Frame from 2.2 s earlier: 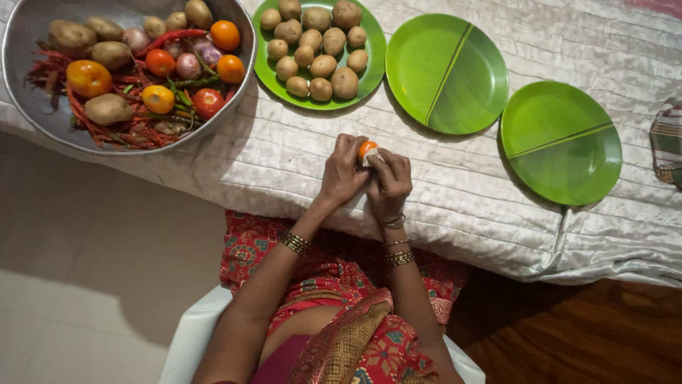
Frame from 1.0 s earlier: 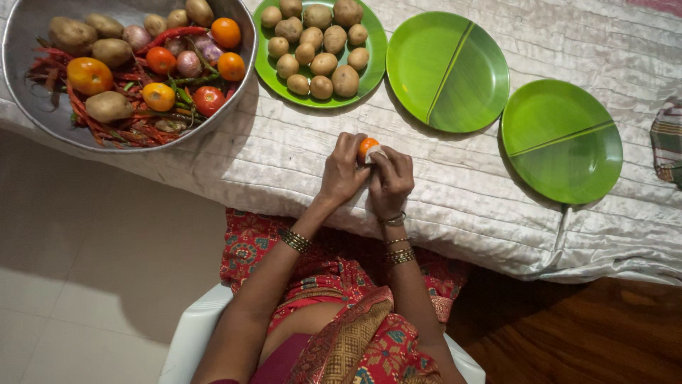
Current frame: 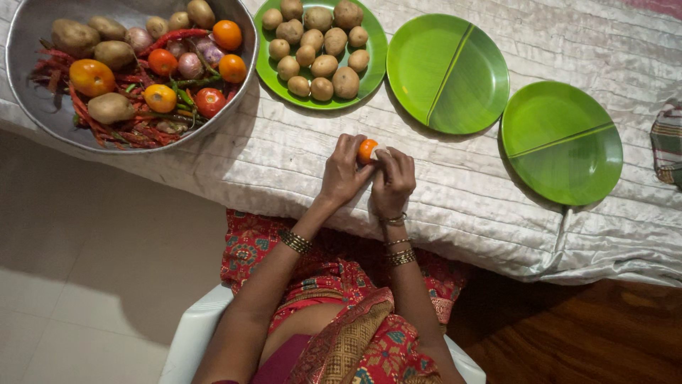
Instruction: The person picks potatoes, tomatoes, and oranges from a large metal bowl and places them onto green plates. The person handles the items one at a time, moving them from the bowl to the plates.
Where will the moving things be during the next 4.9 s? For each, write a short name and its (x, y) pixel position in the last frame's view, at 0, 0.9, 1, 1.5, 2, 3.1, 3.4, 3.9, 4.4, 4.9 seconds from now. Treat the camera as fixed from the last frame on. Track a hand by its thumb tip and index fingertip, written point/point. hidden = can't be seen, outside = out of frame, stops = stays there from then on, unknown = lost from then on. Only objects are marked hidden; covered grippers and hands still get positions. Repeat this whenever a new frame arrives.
small white wiping cloth: (378, 153) (383, 150) (380, 151) (383, 149) (386, 146) (382, 148) (382, 148) (369, 154) (379, 142) (363, 157)
left hand: (374, 165)/(365, 134) (375, 171)/(368, 142) (374, 172)/(367, 142) (375, 171)/(367, 142) (373, 169)/(369, 143) (375, 176)/(372, 148) (373, 173)/(370, 146) (357, 165)/(371, 139) (367, 168)/(373, 137) (355, 163)/(363, 138)
right hand: (384, 168)/(381, 152) (387, 161)/(384, 147) (384, 161)/(381, 148) (386, 160)/(384, 146) (387, 161)/(386, 146) (388, 167)/(383, 146) (388, 166)/(383, 146) (366, 167)/(366, 155) (384, 156)/(381, 140) (363, 166)/(364, 156)

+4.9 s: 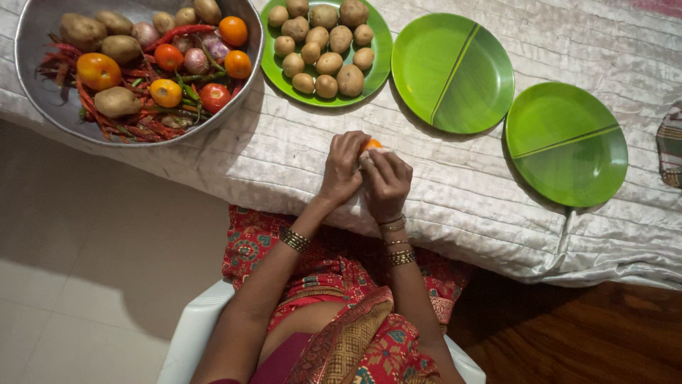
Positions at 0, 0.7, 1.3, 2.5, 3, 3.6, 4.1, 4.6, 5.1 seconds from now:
small white wiping cloth: (367, 156) (387, 146) (387, 148) (389, 149) (386, 148) (375, 153) (388, 149) (379, 151) (372, 153)
left hand: (358, 162)/(366, 137) (370, 164)/(369, 134) (367, 169)/(377, 138) (374, 165)/(373, 134) (368, 165)/(372, 138) (367, 166)/(370, 138) (368, 165)/(376, 135) (372, 169)/(372, 139) (364, 168)/(368, 138)
right hand: (366, 165)/(367, 155) (389, 157)/(389, 142) (390, 157)/(390, 145) (391, 159)/(390, 144) (390, 158)/(387, 143) (377, 163)/(375, 151) (390, 160)/(388, 144) (385, 162)/(381, 146) (369, 165)/(368, 154)

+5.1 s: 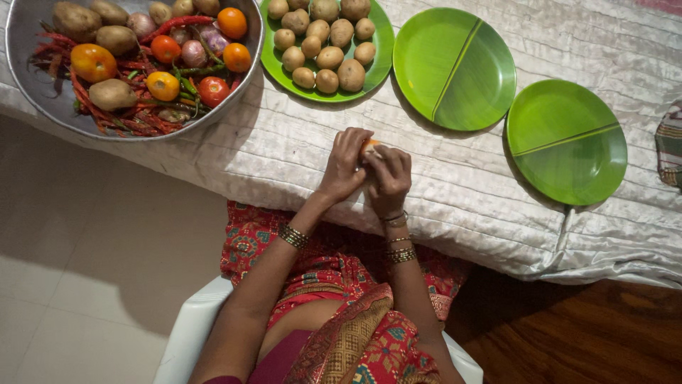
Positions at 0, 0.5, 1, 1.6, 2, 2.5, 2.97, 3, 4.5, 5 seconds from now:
small white wiping cloth: (373, 150) (387, 146) (387, 146) (384, 149) (378, 152) (388, 146) (391, 145) (392, 145) (374, 148) (372, 153)
left hand: (364, 166)/(370, 135) (375, 166)/(372, 133) (374, 168)/(377, 134) (378, 166)/(377, 135) (367, 166)/(371, 136) stops
right hand: (370, 162)/(370, 151) (392, 159)/(388, 141) (392, 161)/(388, 143) (388, 161)/(384, 148) (375, 164)/(373, 151) (392, 160)/(388, 142) (396, 162)/(392, 142) (396, 162)/(392, 142) (381, 156)/(379, 144) (384, 164)/(382, 151)

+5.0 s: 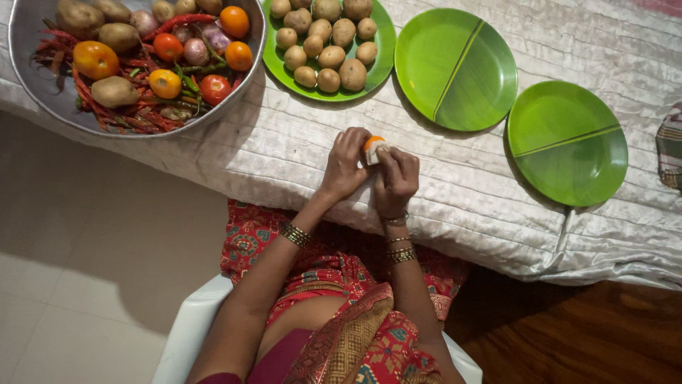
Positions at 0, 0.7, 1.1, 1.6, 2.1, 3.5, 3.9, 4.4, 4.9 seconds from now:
small white wiping cloth: (374, 153) (384, 150) (376, 147) (384, 150) (392, 147) (377, 149) (391, 148) stops
left hand: (373, 162)/(368, 136) (376, 162)/(382, 133) (369, 164)/(378, 131) (370, 160)/(368, 131) (373, 163)/(382, 136) (367, 151)/(371, 128) (372, 155)/(374, 131) (381, 167)/(376, 139) (382, 170)/(379, 138)

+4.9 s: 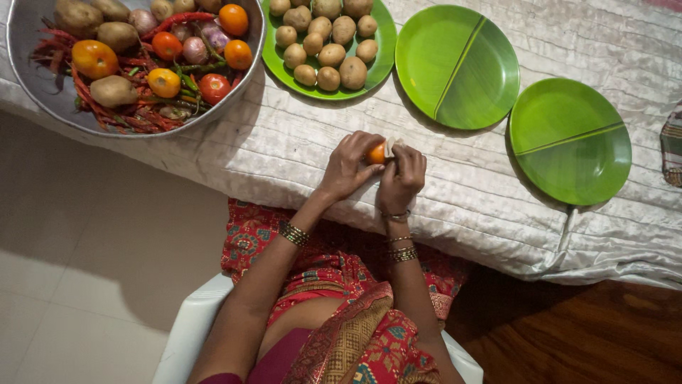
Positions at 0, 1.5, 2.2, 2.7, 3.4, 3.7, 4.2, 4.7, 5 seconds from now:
left hand: (382, 168)/(380, 136) (374, 164)/(368, 137) (374, 166)/(375, 132) (373, 165)/(370, 131) (368, 165)/(377, 130) (374, 162)/(374, 131) stops

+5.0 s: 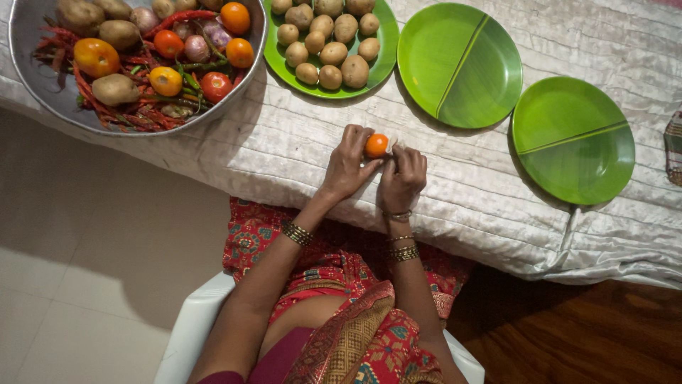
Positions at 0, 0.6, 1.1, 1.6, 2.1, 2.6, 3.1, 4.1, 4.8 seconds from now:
small white wiping cloth: (394, 144) (388, 146) (380, 151) (392, 146) (390, 149) (383, 149) (384, 149) (396, 148) (396, 150)

